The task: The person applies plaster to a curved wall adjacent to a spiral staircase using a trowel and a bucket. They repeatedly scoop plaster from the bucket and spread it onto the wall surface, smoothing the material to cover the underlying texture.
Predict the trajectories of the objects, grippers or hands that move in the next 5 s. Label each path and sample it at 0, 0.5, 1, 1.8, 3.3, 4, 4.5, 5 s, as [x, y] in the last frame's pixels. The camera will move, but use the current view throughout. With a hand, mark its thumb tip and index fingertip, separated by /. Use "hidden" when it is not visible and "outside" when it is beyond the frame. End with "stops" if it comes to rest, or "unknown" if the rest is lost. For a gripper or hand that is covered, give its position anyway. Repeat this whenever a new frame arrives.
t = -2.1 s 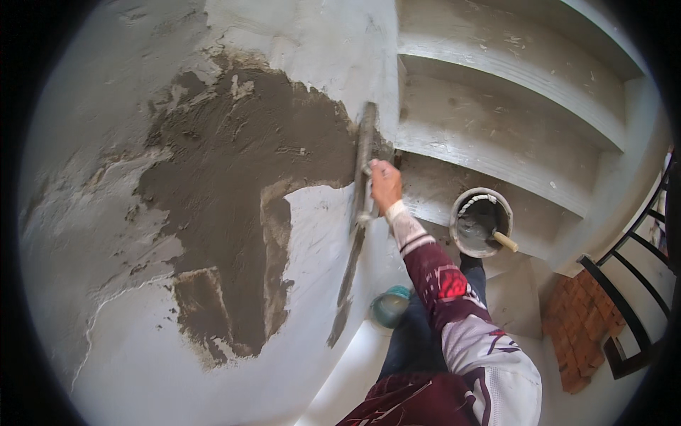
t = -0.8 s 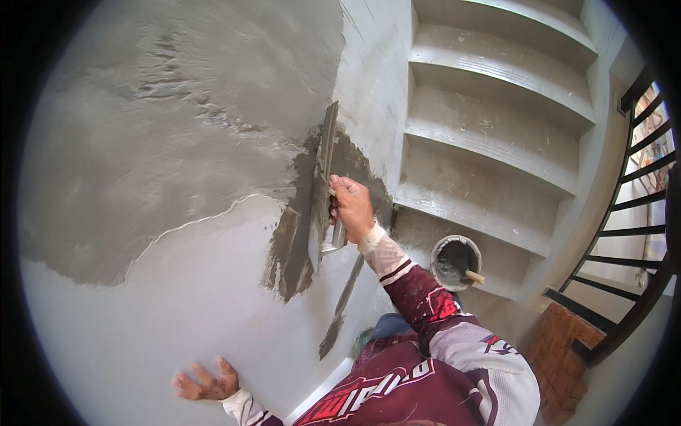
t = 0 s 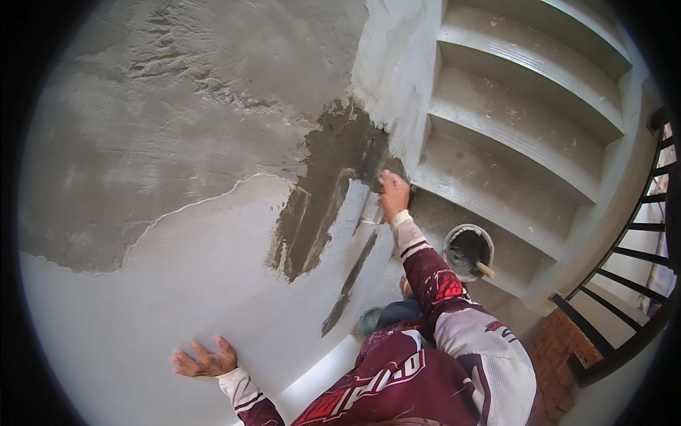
large flat steel plastering trowel: [372, 186] [362, 164] [382, 176] [371, 175] [423, 258] [387, 313] [371, 338] [375, 337]
left hand: [215, 337]/[190, 341] [217, 337]/[192, 340] [218, 336]/[193, 339] [219, 334]/[194, 338] [410, 301]/[414, 297] [408, 328]/[401, 315] [373, 341]/[382, 339] [366, 343]/[382, 339]
right hand: [384, 172]/[377, 180] [372, 156]/[367, 165] [389, 166]/[384, 178] [382, 164]/[377, 173] [428, 263]/[419, 265] [398, 306]/[394, 306] [477, 299]/[480, 288] [481, 309]/[483, 303]

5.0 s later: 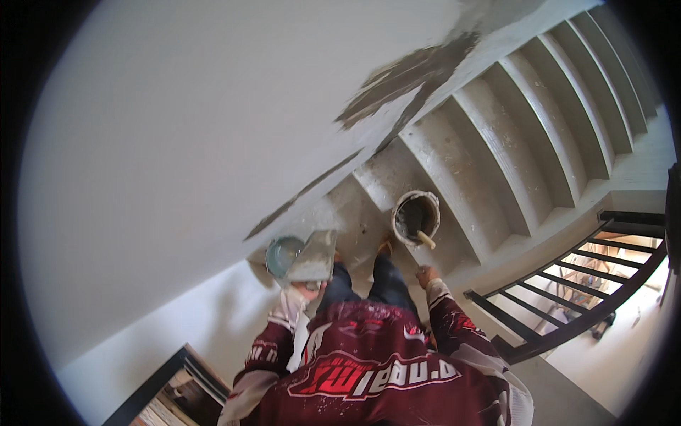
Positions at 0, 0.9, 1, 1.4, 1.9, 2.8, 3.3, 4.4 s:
large flat steel plastering trowel: [314, 259] [382, 262] [389, 254] [401, 237] [392, 241] [388, 247] [392, 247] [385, 240]
small pointed trowel with wooden handle: [419, 233] [420, 235] [425, 236] [427, 242] [436, 246] [428, 246] [413, 252] [437, 250]
left hand: [301, 263]/[320, 263] [363, 262]/[379, 262] [373, 253]/[387, 253] [389, 232]/[397, 235] [373, 229]/[385, 233] [373, 229]/[383, 235] [375, 232]/[385, 238] [368, 231]/[379, 237]
right hand: [417, 273]/[419, 269] [418, 245]/[423, 251] [422, 252]/[425, 257] [425, 276]/[431, 268] [436, 272]/[441, 266] [426, 272]/[432, 268] [412, 274]/[417, 267] [432, 278]/[436, 271]

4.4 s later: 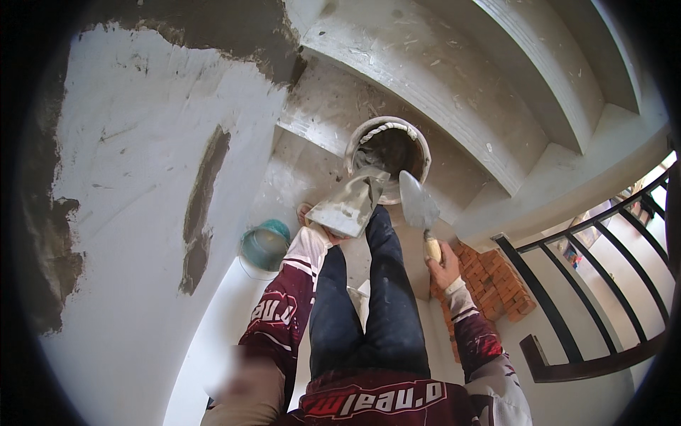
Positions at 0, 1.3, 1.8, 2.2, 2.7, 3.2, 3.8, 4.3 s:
large flat steel plastering trowel: [349, 206] [356, 218] [328, 248] [330, 249] [325, 239] [335, 208] [359, 192] [336, 208]
small pointed trowel with wooden handle: [424, 217] [404, 210] [408, 167] [400, 168] [385, 180] [391, 201] [392, 207] [413, 216]
left hand: [319, 204]/[339, 204] [332, 207]/[351, 207] [297, 245]/[315, 241] [313, 232]/[330, 228] [299, 246]/[315, 240] [309, 229]/[324, 224] [329, 209]/[346, 203] [283, 245]/[297, 236]
right hand: [428, 257]/[433, 242] [405, 236]/[412, 222] [408, 177]/[415, 171] [397, 182]/[402, 181] [390, 193]/[398, 193] [406, 229]/[402, 226] [407, 274]/[415, 249] [423, 243]/[423, 229]

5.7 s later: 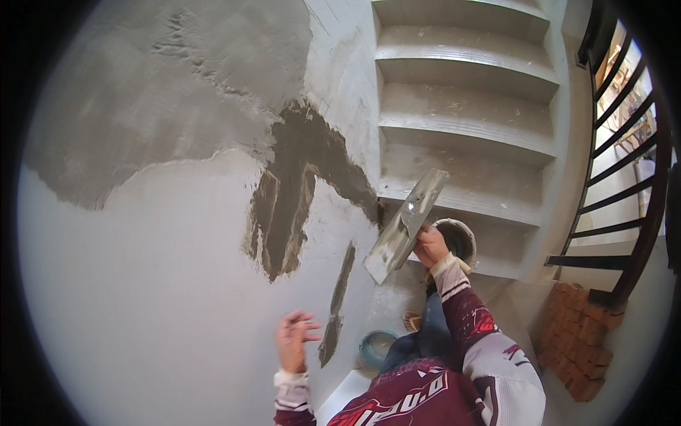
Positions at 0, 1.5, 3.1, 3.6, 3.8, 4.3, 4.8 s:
large flat steel plastering trowel: [406, 226] [353, 168] [357, 159] [373, 127] [365, 128] [376, 119] [362, 140]
right hand: [411, 229]/[403, 220] [364, 175]/[360, 160] [370, 168]/[363, 153] [377, 134]/[376, 125] [371, 139]/[369, 128] [380, 126]/[379, 118] [373, 148]/[366, 135]

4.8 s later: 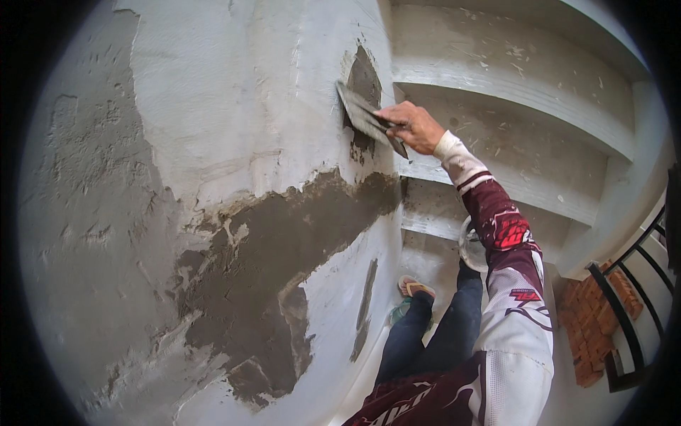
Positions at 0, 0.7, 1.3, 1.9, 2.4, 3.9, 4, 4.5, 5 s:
large flat steel plastering trowel: [369, 119] [384, 197] [342, 207] [350, 173] [391, 95] [364, 121] [361, 166] [386, 206] [344, 240]
right hand: [391, 131]/[375, 111] [388, 204]/[383, 183] [357, 220]/[357, 198] [361, 174]/[363, 187] [398, 85]/[400, 102] [379, 121]/[383, 126] [375, 161]/[378, 163] [392, 202]/[389, 212] [362, 235]/[359, 239]

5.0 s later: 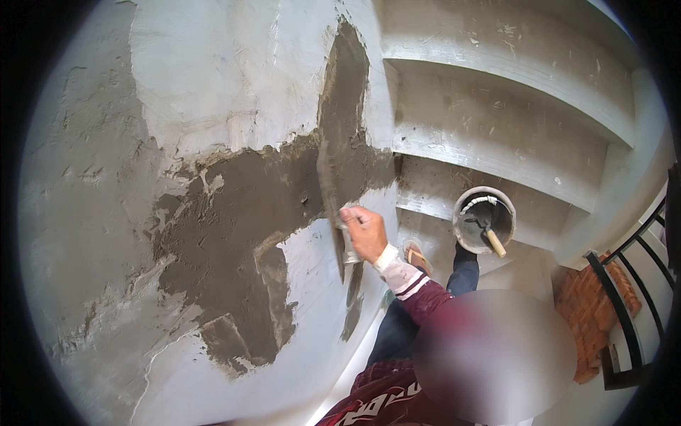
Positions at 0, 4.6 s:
right hand: [351, 206]/[349, 211] [328, 188]/[331, 208]

